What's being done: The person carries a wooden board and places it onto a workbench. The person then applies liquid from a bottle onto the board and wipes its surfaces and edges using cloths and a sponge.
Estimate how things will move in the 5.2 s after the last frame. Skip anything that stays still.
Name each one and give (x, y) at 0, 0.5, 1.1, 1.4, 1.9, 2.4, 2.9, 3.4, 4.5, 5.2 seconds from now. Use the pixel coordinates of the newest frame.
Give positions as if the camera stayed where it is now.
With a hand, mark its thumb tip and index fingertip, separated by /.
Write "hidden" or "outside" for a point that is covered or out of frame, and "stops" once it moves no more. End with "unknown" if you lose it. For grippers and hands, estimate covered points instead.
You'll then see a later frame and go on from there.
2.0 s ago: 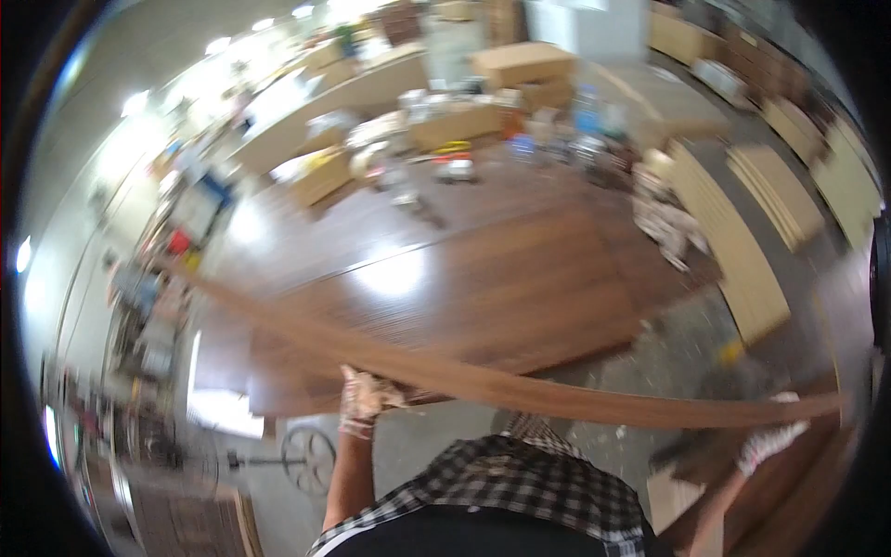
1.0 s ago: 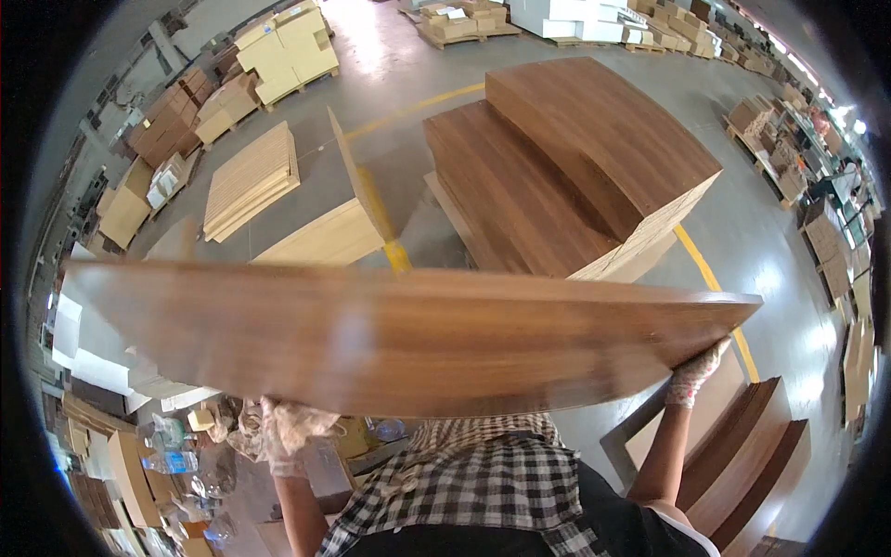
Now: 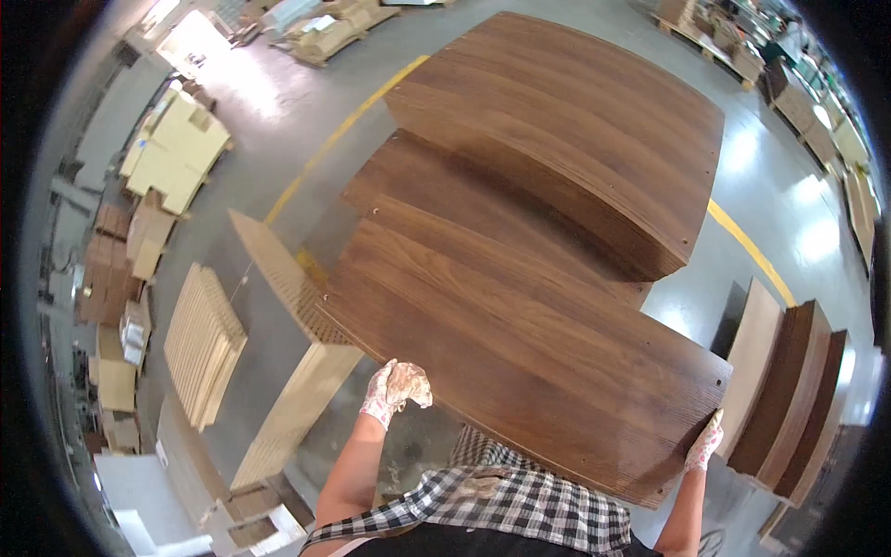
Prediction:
long brown wooden board: (512, 355) (486, 275) (495, 257) (508, 262) (498, 272) (524, 279) (524, 279) (524, 279) hidden hidden
brown-stained crumpled cloth: (408, 384) (401, 312) (405, 289) (391, 288) (378, 282) (415, 353) (524, 379) (633, 386) (691, 441) (711, 415)
left hand: (393, 358)/(411, 366) (396, 289)/(404, 295) (396, 264)/(401, 274) (401, 291)/(393, 292) (400, 295)/(388, 288) (416, 359)/(417, 352) (531, 383)/(538, 364) (633, 373)/(659, 381) (697, 444)/(694, 441) (714, 425)/(713, 418)
right hand: (721, 410)/(703, 414) (679, 383)/(664, 387) (652, 357)/(647, 360) (646, 347)/(639, 352) (636, 351)/(632, 358) (673, 382)/(676, 373) unknown

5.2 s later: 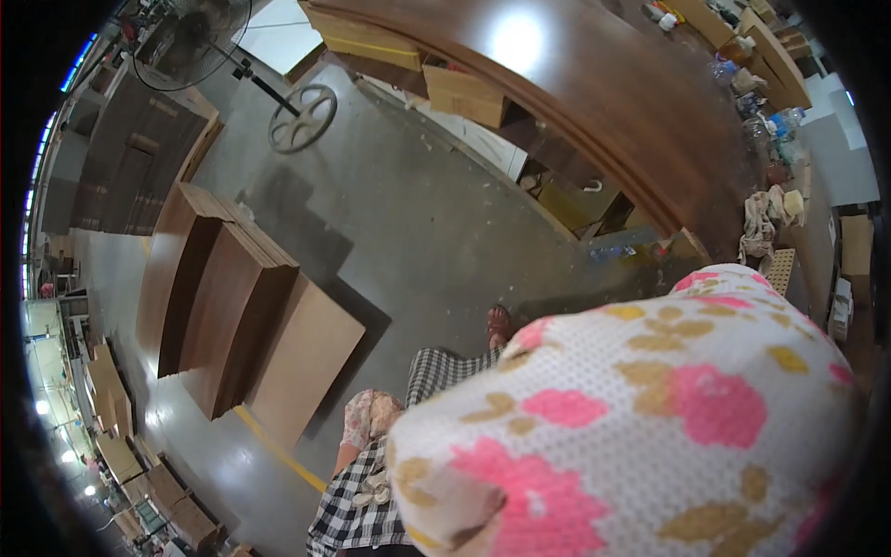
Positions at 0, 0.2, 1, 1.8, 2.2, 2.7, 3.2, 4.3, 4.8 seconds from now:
brown-stained crumpled cloth: (386, 415) (390, 423) (394, 396) (393, 293) (397, 189) (369, 194) (362, 202) (375, 159) (375, 171)
smartphone in red case: hidden hidden hidden hidden hidden hidden hidden (424, 118) (410, 138)
left hand: (379, 405)/(377, 406) (384, 411)/(383, 411) (388, 385)/(384, 383) (378, 281)/(377, 272) (392, 167)/(398, 166) (362, 188)/(368, 164) (364, 177)/(367, 188) (378, 133)/(389, 142) (388, 147)/(401, 151)
right hand: (526, 537)/(503, 551) (561, 506)/(543, 528) (548, 270)/(538, 258) (239, 329)/(207, 294) (376, 152)/(379, 129) (482, 140)/(491, 136) (473, 143)/(483, 141) (429, 132)/(440, 120) (420, 169)/(437, 149)

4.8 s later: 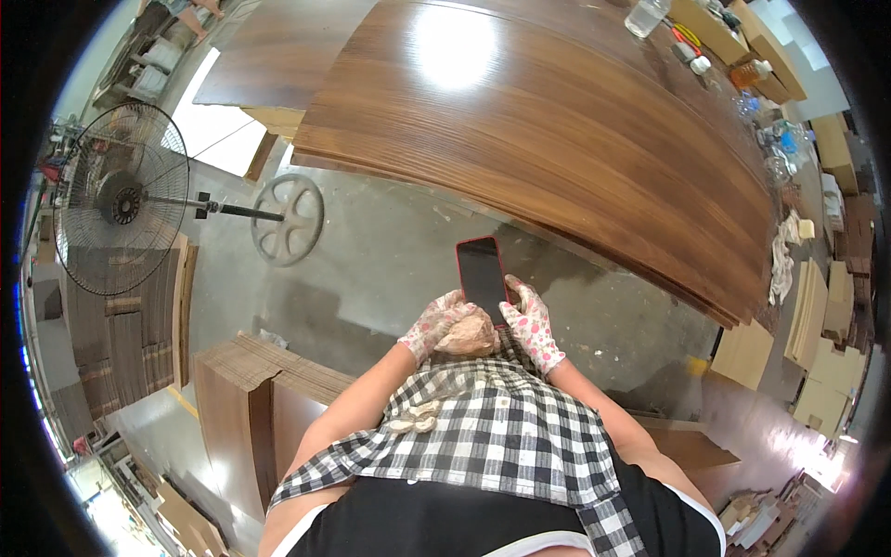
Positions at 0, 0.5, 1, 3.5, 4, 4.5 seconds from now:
brown-stained crumpled cloth: (468, 333) (474, 328) (477, 325) hidden (618, 163) (644, 180)
long beige rag: (782, 262) (782, 262) (782, 262) (782, 262) (776, 264) (753, 185)
left hand: (473, 306)/(479, 295) (480, 308)/(486, 292) (483, 304)/(485, 283) (609, 216)/(614, 202) (616, 137)/(621, 132) (640, 150)/(647, 144)
right hand: (504, 307)/(510, 276) (509, 305)/(514, 279) (517, 297)/(521, 273) (692, 212)/(676, 182) (763, 261)/(776, 257) (740, 195)/(743, 184)

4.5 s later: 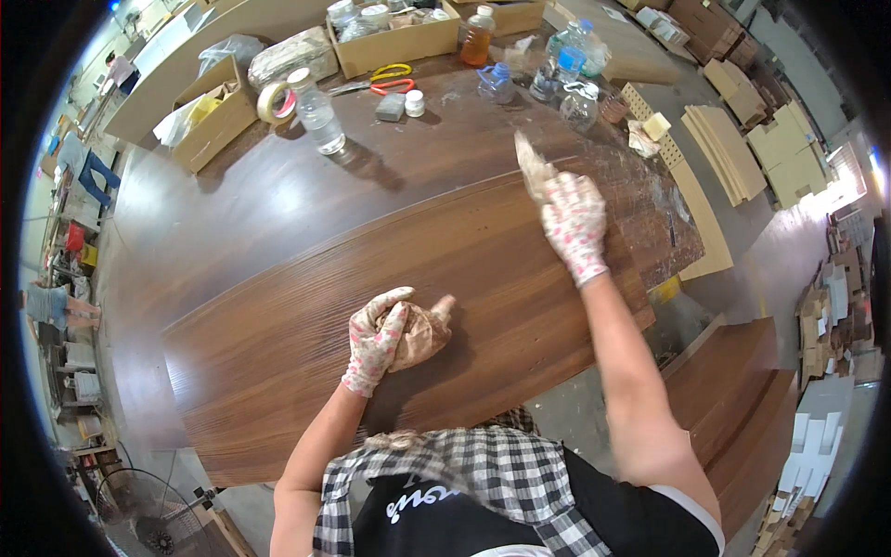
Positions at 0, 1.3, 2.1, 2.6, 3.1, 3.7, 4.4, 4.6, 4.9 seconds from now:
brown-stained crumpled cloth: (418, 334) (304, 336) (295, 317) (300, 315) (303, 316) (305, 316) (312, 312) (305, 314) (312, 311)
long beige rag: (546, 178) (478, 214) (520, 283) (651, 273) (643, 283) (645, 301) (565, 306) (549, 324) (525, 320)
left hand: (392, 312)/(396, 295) (279, 316)/(281, 303) (272, 293)/(279, 282) (277, 292)/(282, 280) (280, 292)/(285, 280) (280, 293)/(285, 280) (287, 289)/(292, 276) (281, 291)/(285, 278) (287, 288)/(293, 276)
right hand: (541, 202)/(537, 184) (519, 223)/(510, 209) (528, 335)/(525, 312) (658, 301)/(659, 284) (638, 297)/(641, 297) (640, 296)/(642, 294) (552, 341)/(560, 338) (572, 329)/(577, 331) (526, 355)/(532, 353)

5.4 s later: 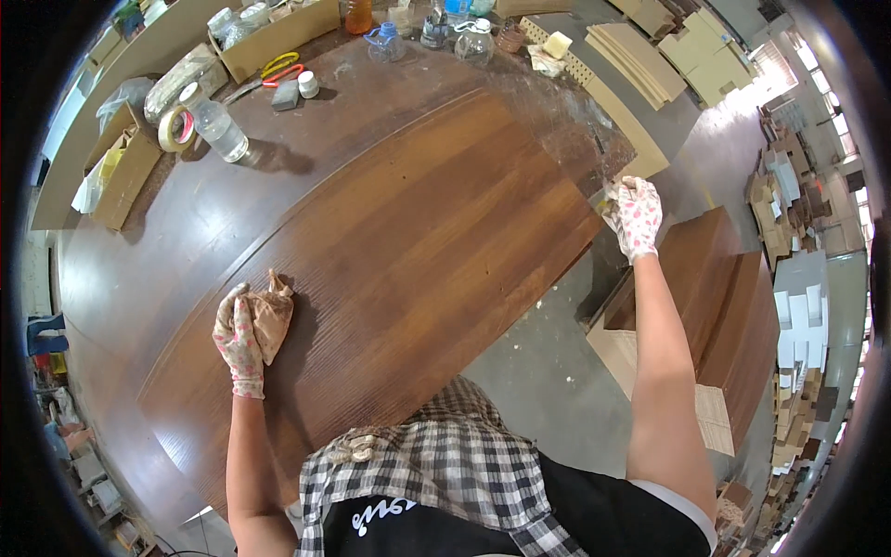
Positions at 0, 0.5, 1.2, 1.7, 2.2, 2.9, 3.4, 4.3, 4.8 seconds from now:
brown-stained crumpled cloth: (271, 316) (263, 325) (260, 324) (269, 311) (195, 400) (207, 413) (213, 409) (233, 475) (214, 517)
long beige rag: (615, 205) (599, 205) (509, 212) (493, 218) (471, 238) (423, 156) (400, 154) (155, 397) (163, 429)
left hand: (237, 300)/(240, 287) (232, 309)/(234, 294) (229, 309)/(230, 295) (236, 296)/(237, 282) (164, 398)/(166, 381) (178, 409)/(176, 395) (183, 413)/(179, 399) (217, 472)/(216, 458) (195, 520)/(198, 506)
right hand: (611, 189)/(612, 186) (590, 201)/(591, 200) (497, 253)/(498, 242) (482, 254)/(479, 236) (473, 281)/(466, 265) (400, 181)/(402, 169) (382, 186)/(373, 173) (179, 406)/(166, 401) (199, 457)/(187, 451)

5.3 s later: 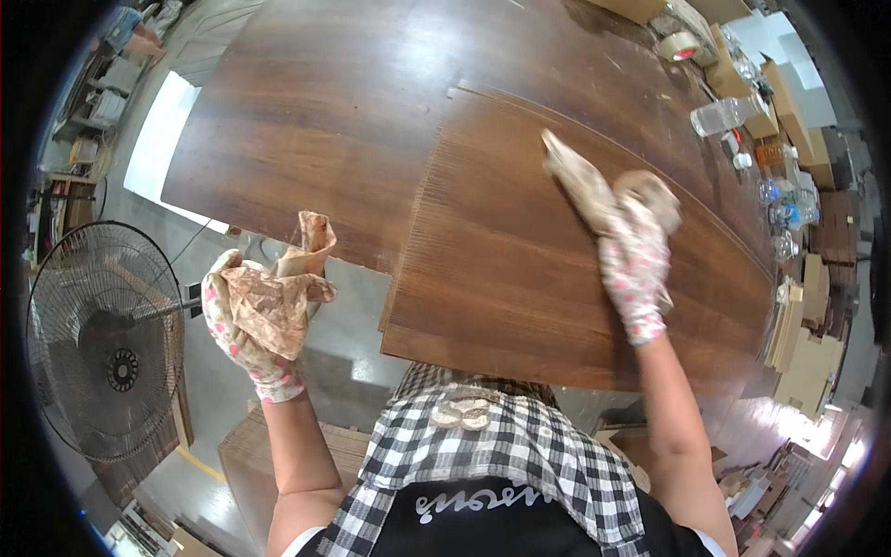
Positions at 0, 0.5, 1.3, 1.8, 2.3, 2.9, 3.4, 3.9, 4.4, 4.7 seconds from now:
brown-stained crumpled cloth: (278, 295) (331, 247) (523, 283) (527, 287) (532, 290) (524, 280) (647, 531) (747, 513) (796, 437) (780, 310)
long beige rag: (620, 199) (599, 325) (683, 361) (688, 365) (689, 363) (616, 329) (660, 330) (691, 301) (751, 337) (755, 312)
left hand: (280, 271)/(235, 251) (340, 227)/(295, 187) (519, 237)/(530, 229) (525, 246)/(536, 238) (530, 247)/(542, 240) (527, 237)/(537, 229) (663, 476)/(686, 448) (747, 521)/(759, 503) (806, 470)/(812, 458) (796, 282)/(799, 270)
right hand: (606, 244)/(607, 220) (602, 353)/(598, 332) (649, 381)/(659, 381) (653, 381)/(660, 382) (652, 383)/(661, 383) (614, 348)/(615, 335) (642, 337)/(643, 333) (683, 314)/(685, 303) (751, 353)/(754, 347) (741, 333)/(741, 324)

